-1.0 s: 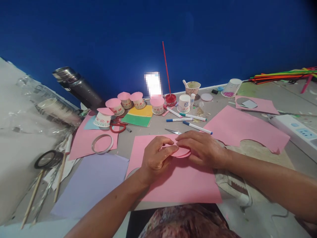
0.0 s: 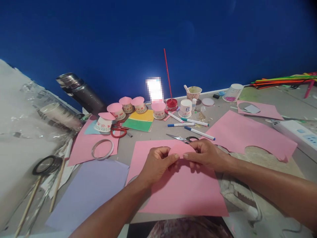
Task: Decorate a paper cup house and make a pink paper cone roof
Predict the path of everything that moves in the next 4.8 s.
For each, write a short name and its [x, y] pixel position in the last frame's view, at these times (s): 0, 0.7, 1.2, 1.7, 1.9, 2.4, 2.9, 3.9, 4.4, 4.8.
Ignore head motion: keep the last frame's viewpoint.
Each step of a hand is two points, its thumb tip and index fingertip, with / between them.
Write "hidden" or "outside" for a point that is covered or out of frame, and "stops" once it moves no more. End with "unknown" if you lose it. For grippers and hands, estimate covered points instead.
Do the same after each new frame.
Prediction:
pink paper circle: [181, 151] [180, 152] [179, 154] [182, 154] [182, 154] [178, 148] [178, 150] [163, 136] [155, 133] [151, 131]
black-handled scissors: [184, 139] [184, 139] [184, 139] [184, 139] [184, 139] [184, 139] [184, 139] [186, 141] [179, 141] [177, 155]
left hand: [181, 155]/[175, 165] [184, 161]/[177, 151] [180, 163]/[174, 152] [183, 162]/[176, 154] [186, 160]/[174, 152] [178, 153]/[171, 148] [175, 149]/[174, 145] [160, 139]/[159, 141] [153, 137]/[150, 141] [150, 134]/[150, 137]
right hand: [182, 157]/[190, 164] [181, 158]/[189, 166] [183, 159]/[189, 165] [185, 164]/[181, 157] [185, 165]/[183, 158] [184, 150]/[187, 146] [187, 150]/[188, 155] [192, 144]/[195, 146] [185, 147]/[187, 149] [181, 158]/[191, 163]

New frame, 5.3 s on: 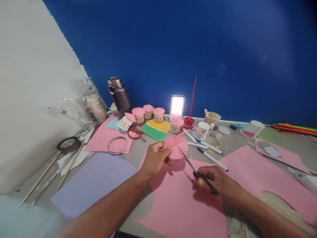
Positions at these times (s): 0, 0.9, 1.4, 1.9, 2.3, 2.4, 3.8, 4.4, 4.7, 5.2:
pink paper circle: [176, 147] [177, 148] [177, 149] [177, 149] [177, 150] [177, 151] [177, 152] stops
black-handled scissors: [196, 173] [194, 174] [193, 174] [193, 174] [194, 176] [194, 176] [195, 178] [196, 179] stops
left hand: [174, 149]/[173, 152] [176, 149]/[173, 155] [176, 150]/[173, 155] [176, 150]/[174, 155] [178, 150]/[175, 154] [178, 150]/[175, 154] [177, 151]/[176, 155] [178, 152]/[178, 154] [178, 152]/[177, 155] [175, 154]/[175, 159]
right hand: [191, 182]/[203, 190] [193, 184]/[207, 189] [192, 185]/[206, 191] [192, 185]/[205, 193] [193, 187]/[207, 191] [193, 188]/[206, 193] [191, 189]/[206, 199] [199, 188]/[203, 199] [198, 187]/[206, 199] [193, 193]/[208, 201]

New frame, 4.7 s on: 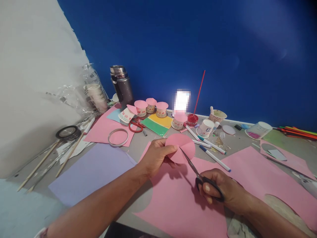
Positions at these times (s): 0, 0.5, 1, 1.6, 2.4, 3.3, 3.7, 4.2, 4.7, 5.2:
pink paper circle: [180, 147] [179, 149] [179, 149] [181, 151] [192, 164] [191, 166] [188, 160] [192, 173] [192, 178] [192, 178]
black-handled scissors: [199, 177] [198, 179] [199, 176] [201, 163] [207, 163] stops
left hand: [181, 148]/[179, 151] [178, 150]/[177, 155] [177, 149]/[176, 155] [180, 151]/[174, 155] [196, 170]/[189, 167] [200, 173]/[191, 164] [196, 167]/[189, 159] [192, 174]/[199, 171] [196, 169]/[192, 169] [196, 169]/[188, 171]
right hand: [201, 185]/[207, 198] [195, 190]/[210, 199] [196, 186]/[208, 191] [205, 170]/[207, 169] [200, 165]/[208, 177] [198, 172]/[210, 182] [195, 171]/[199, 176] [203, 176]/[201, 180] [199, 170]/[203, 178] [200, 174]/[204, 178]

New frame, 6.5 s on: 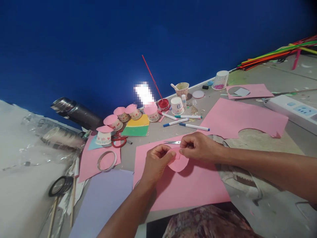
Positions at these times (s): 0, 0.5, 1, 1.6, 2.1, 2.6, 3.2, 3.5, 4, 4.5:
pink paper circle: [178, 160] [178, 160] [179, 159] [179, 160] [173, 157] [167, 152] [167, 148] [170, 150] [174, 157] [172, 159]
white glue stick: [184, 101] [184, 101] [184, 101] [184, 101] [184, 101] [182, 97] [175, 139] [178, 142] [179, 146] [176, 148]
left hand: [178, 153]/[173, 155] [178, 153]/[173, 158] [180, 155]/[174, 157] [179, 158]/[175, 164] [174, 153]/[169, 161] [168, 149]/[163, 157] [164, 148]/[166, 151] [166, 150]/[170, 152] [170, 151]/[172, 155] [164, 152]/[166, 157]
right hand: [183, 151]/[186, 154] [182, 153]/[185, 156] [183, 152]/[186, 156] [181, 155]/[176, 148] [183, 117]/[185, 120] [178, 100]/[180, 97] [180, 142]/[175, 140] [182, 142]/[178, 141] [183, 144]/[178, 147] [177, 147]/[179, 150]

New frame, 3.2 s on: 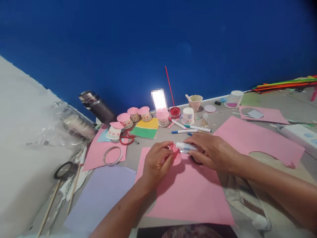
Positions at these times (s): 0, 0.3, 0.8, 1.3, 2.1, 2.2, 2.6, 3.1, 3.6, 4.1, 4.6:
pink paper circle: [176, 155] [178, 157] [181, 164] [179, 166] [177, 169] [178, 169] [177, 168] [179, 165] [184, 172] [185, 172] [183, 169]
white glue stick: [185, 147] [187, 150] [187, 154] [184, 156] [182, 157] [183, 157] [183, 158] [189, 139] [191, 155] [190, 155] [192, 151]
left hand: [173, 153]/[175, 157] [175, 156]/[178, 158] [178, 158]/[180, 162] [172, 158]/[174, 163] [172, 157]/[172, 163] [172, 158]/[172, 163] [172, 157]/[172, 163] [174, 156]/[172, 163] [180, 161]/[179, 167] [183, 162]/[180, 167] [182, 161]/[177, 165]
right hand: [189, 151]/[185, 148] [191, 152]/[187, 149] [191, 153]/[185, 156] [186, 155]/[186, 159] [183, 159]/[184, 159] [182, 158]/[186, 159] [182, 159]/[187, 161] [187, 147]/[188, 144] [187, 161]/[190, 164] [190, 163]/[194, 164] [187, 158]/[188, 160]

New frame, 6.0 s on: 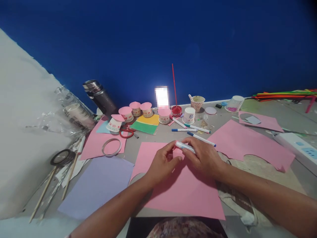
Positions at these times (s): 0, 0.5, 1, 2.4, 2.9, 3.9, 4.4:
pink paper circle: [178, 154] [178, 157] [182, 158] [176, 151] [174, 149] [180, 162] [178, 156]
white glue stick: [185, 147] [182, 150] [186, 148] [186, 142] [195, 132] [190, 152] [191, 148]
left hand: [183, 157]/[183, 143] [184, 158]/[184, 152] [184, 159]/[185, 149] [186, 161]/[180, 142] [183, 154]/[185, 151] [179, 152]/[180, 153] [175, 149]/[176, 150]
right hand: [183, 149]/[180, 145] [183, 152]/[178, 148] [184, 147]/[182, 147] [186, 141]/[182, 137] [188, 138]/[187, 134] [182, 154]/[187, 157] [182, 151]/[189, 155]

